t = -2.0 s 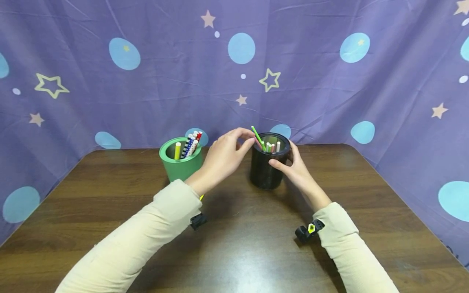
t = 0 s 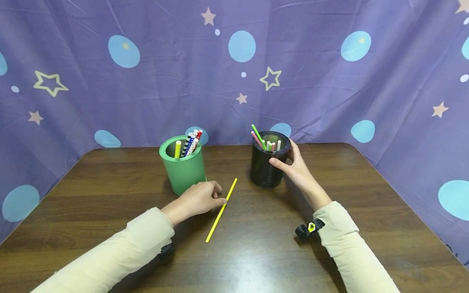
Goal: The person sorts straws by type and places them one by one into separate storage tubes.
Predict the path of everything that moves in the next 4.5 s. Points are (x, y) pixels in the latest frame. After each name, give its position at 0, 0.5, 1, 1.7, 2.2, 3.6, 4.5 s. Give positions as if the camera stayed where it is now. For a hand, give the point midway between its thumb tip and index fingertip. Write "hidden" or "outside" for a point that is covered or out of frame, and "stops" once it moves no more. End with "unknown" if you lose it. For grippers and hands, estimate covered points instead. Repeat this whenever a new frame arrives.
yellow straw: (221, 210) (220, 206) (224, 200) (232, 172) (228, 144) (255, 140) (262, 142)
left hand: (218, 198) (225, 200) (227, 190) (229, 161) (223, 139) (245, 134) (248, 138)

